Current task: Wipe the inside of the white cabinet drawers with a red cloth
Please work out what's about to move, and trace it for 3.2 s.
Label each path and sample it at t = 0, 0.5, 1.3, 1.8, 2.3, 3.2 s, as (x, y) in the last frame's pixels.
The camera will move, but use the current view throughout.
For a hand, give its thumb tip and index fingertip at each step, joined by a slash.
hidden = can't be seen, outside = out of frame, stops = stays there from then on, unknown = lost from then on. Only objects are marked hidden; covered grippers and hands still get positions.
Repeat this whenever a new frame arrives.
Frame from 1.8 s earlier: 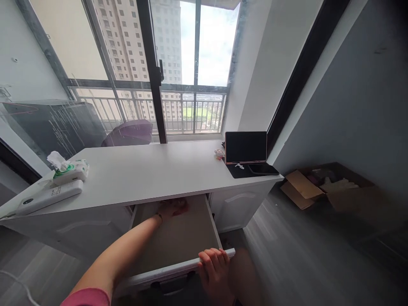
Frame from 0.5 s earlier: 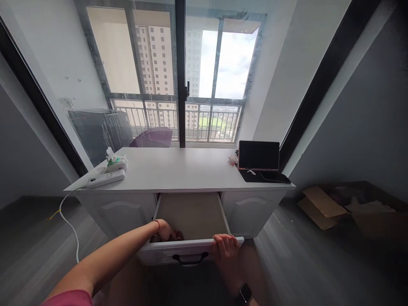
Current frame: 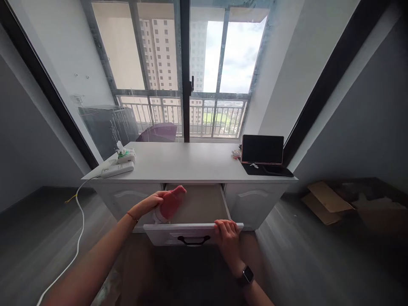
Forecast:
red cleaning cloth: (171, 203) (187, 215) (213, 233) (183, 234) (152, 235) (205, 232)
right hand: (217, 226)/(214, 223) (230, 224)/(225, 221) (235, 221)/(225, 220) (234, 222)/(226, 226) stops

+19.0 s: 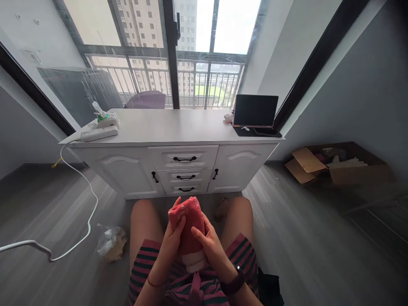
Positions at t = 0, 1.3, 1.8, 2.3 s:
red cleaning cloth: (189, 228) (177, 210) (174, 204) (170, 199)
left hand: (184, 213)/(181, 200) (183, 211)/(182, 209) unknown
right hand: (192, 228)/(191, 210) (179, 220)/(178, 214) (209, 192)/(209, 199) (216, 190)/(212, 200)

